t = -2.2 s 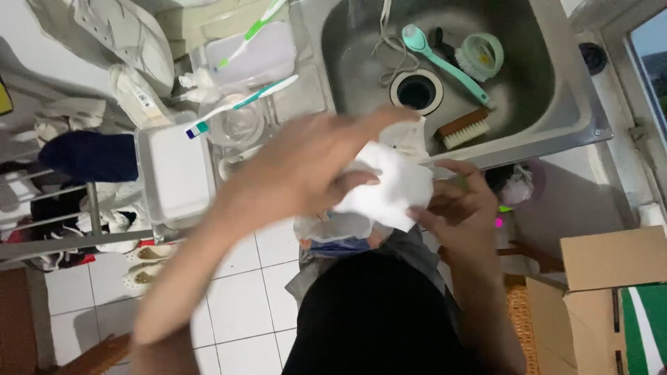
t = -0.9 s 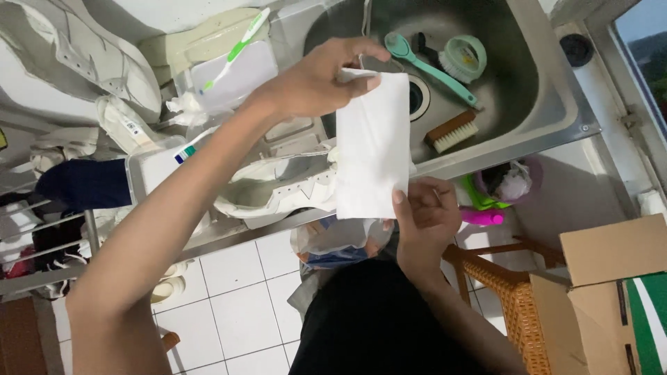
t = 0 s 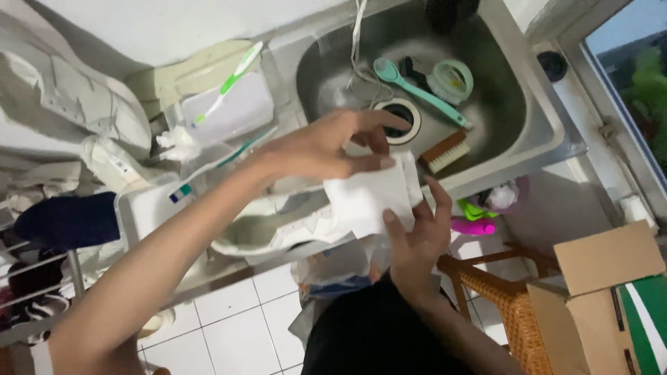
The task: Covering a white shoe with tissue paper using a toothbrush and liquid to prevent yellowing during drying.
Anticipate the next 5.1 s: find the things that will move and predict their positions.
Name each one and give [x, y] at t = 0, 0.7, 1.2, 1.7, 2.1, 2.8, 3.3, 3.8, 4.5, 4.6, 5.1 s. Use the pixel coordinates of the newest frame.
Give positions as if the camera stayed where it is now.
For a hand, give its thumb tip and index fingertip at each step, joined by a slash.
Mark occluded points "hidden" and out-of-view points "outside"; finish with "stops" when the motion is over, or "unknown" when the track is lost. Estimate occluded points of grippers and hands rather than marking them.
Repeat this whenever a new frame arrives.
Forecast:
white tissue sheet: [370, 195] [382, 199] [368, 184] [364, 186] [375, 179] [379, 172] stops
left hand: [395, 167]/[409, 132] [374, 159]/[368, 168] [369, 167]/[348, 177] [362, 174]/[358, 181] [351, 190]/[362, 163] [382, 160]/[386, 160] [388, 155]/[391, 159] [340, 188]/[342, 171] [359, 182]/[363, 175] [347, 198]/[358, 166] [338, 186]/[345, 177]
right hand: [380, 212]/[426, 179] [337, 308]/[340, 285] [355, 224]/[405, 185] [366, 188]/[384, 180] [380, 173]/[395, 171] [379, 187]/[392, 166] [383, 180]/[389, 170] [343, 195]/[377, 161] [347, 178]/[369, 165] [353, 193]/[377, 176] [375, 186]/[375, 184]

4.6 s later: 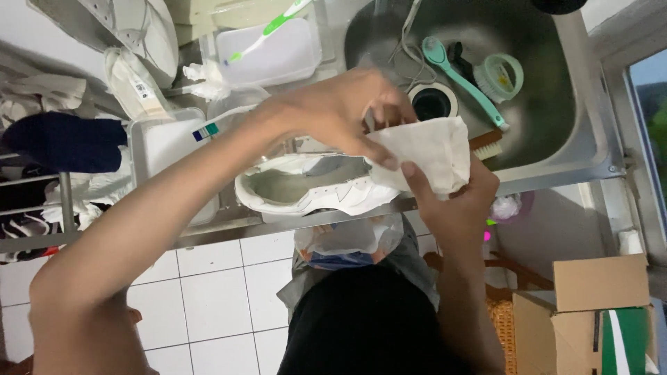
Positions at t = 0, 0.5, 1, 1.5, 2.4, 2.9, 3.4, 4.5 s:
white tissue sheet: hidden hidden hidden hidden hidden [349, 239] [350, 266] [312, 164]
left hand: [393, 169]/[411, 138] [388, 154]/[395, 147] [419, 164]/[393, 155] [434, 142]/[423, 136] [364, 263]/[355, 246] [341, 254]/[338, 253] [332, 267]/[338, 263] [275, 173]/[263, 136]
right hand: [401, 165]/[427, 153] [426, 162]/[421, 161] [438, 154]/[425, 151] [466, 151]/[467, 122] [365, 254]/[354, 234] [363, 254]/[365, 251] [376, 255]/[377, 253] [386, 118]/[372, 108]

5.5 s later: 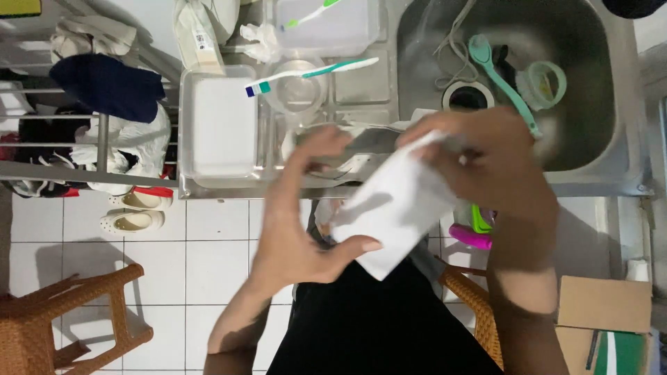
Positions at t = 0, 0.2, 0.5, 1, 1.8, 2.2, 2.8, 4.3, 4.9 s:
white tissue sheet: [394, 206] [388, 195] [379, 165] [376, 165] [380, 162] [375, 156] [359, 171] [373, 171] [365, 169]
left hand: [378, 240]/[346, 140] [379, 208]/[349, 147] [364, 197]/[338, 159] [345, 199]/[354, 169] [350, 203]/[366, 184] [346, 203]/[358, 183] [352, 173]/[356, 140] [368, 149]/[372, 137] [372, 170]/[374, 133]
right hand: [422, 143]/[402, 147] [403, 149]/[381, 148] [378, 129]/[365, 108] [375, 126]/[367, 98] [384, 126]/[376, 100] [403, 142]/[396, 135] [366, 169]/[359, 152] [390, 163]/[394, 124] [374, 169]/[379, 157]

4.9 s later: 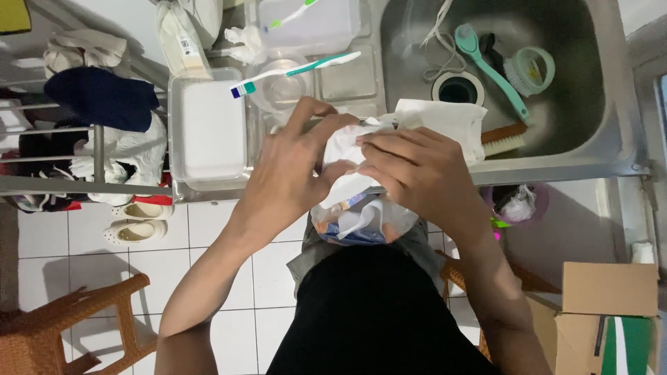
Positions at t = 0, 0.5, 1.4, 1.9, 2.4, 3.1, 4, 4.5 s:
white tissue sheet: [348, 161] [343, 170] [359, 171] [365, 166] [358, 168] [352, 163] [362, 160] [362, 160]
teal and white toothbrush: [295, 71] [295, 71] [295, 71] [295, 71] [295, 71] [295, 71] [285, 59] [310, 54]
left hand: [356, 163]/[354, 126] [320, 141]/[358, 125] [353, 198]/[344, 162] [350, 173]/[341, 157] [344, 178]/[351, 141] [331, 184]/[356, 126] [323, 149]/[330, 149] [317, 170]/[302, 132]
right hand: [358, 162]/[361, 150] [359, 159]/[354, 146] [370, 173]/[362, 144] [372, 177]/[367, 148] [357, 182]/[356, 143] [346, 177]/[358, 135] [316, 58]/[307, 40] [320, 54]/[329, 40]

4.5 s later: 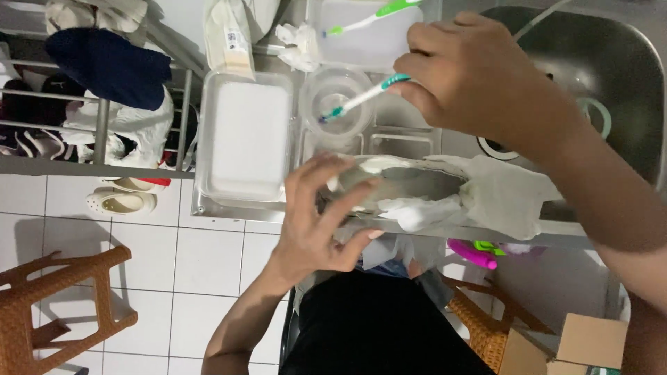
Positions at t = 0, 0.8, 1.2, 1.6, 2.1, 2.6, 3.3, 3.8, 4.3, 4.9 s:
white tissue sheet: [419, 214] [419, 214] [419, 214] [419, 214] [419, 214] [419, 214] [437, 213] [446, 210] [446, 208] [443, 213]
white sneaker: [422, 191] [427, 200] [435, 207] [433, 201] [428, 193] [423, 192] [438, 191] stops
teal and white toothbrush: [386, 86] [473, 223] [468, 243] [472, 230] [481, 234] [496, 231] [474, 242] [487, 257] [490, 250] [490, 225]
left hand: [382, 230]/[371, 183] [385, 217]/[388, 208] [398, 231]/[391, 206] [396, 227]/[388, 198] [396, 221]/[373, 199] [393, 210]/[368, 198] [376, 204]/[378, 180] [392, 195]/[378, 184] [389, 187]/[377, 182] [387, 191]/[378, 181]
right hand: [395, 87]/[409, 73] [477, 222]/[488, 212] [476, 234]/[466, 235] [480, 221]/[471, 231] [479, 260]/[478, 232] [494, 233]/[530, 237] [461, 260]/[472, 242] [491, 264]/[484, 261] [497, 258]/[486, 249] [491, 231]/[485, 220]

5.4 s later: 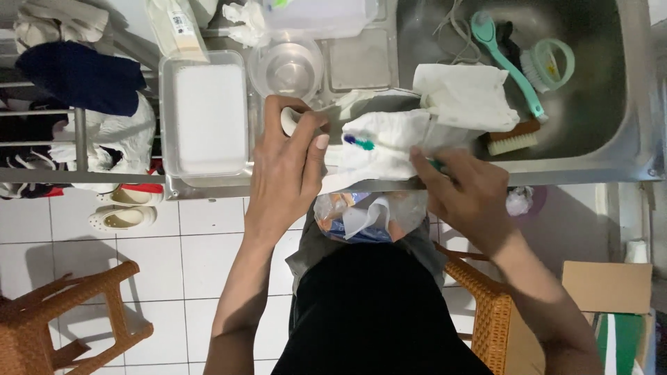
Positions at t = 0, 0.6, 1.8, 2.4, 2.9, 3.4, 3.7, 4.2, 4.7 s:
white tissue sheet: [381, 147] [382, 146] [381, 141] [384, 139] [382, 136] [379, 132] [384, 137] [390, 159] [386, 166]
white sneaker: [381, 127] [381, 127] [382, 124] [385, 123] [383, 120] [380, 116] [384, 121] [390, 140] [383, 146]
teal and white toothbrush: [421, 158] [428, 165] [420, 172] [435, 189] [430, 187] [437, 183] [427, 186] [464, 170] [398, 84]
left hand: [318, 132]/[328, 127] [321, 135]/[325, 130] [316, 131]/[325, 122] [362, 155]/[327, 126] [362, 154]/[324, 123] [360, 154]/[322, 124] [364, 157]/[326, 126] [369, 185]/[333, 139] [362, 184]/[335, 143]
right hand: [433, 171]/[407, 157] [438, 164]/[421, 167] [426, 174]/[414, 176] [448, 195]/[427, 188] [435, 180]/[430, 188] [442, 180]/[438, 180] [437, 184]/[429, 182] [474, 179]/[458, 160] [416, 85]/[412, 84]

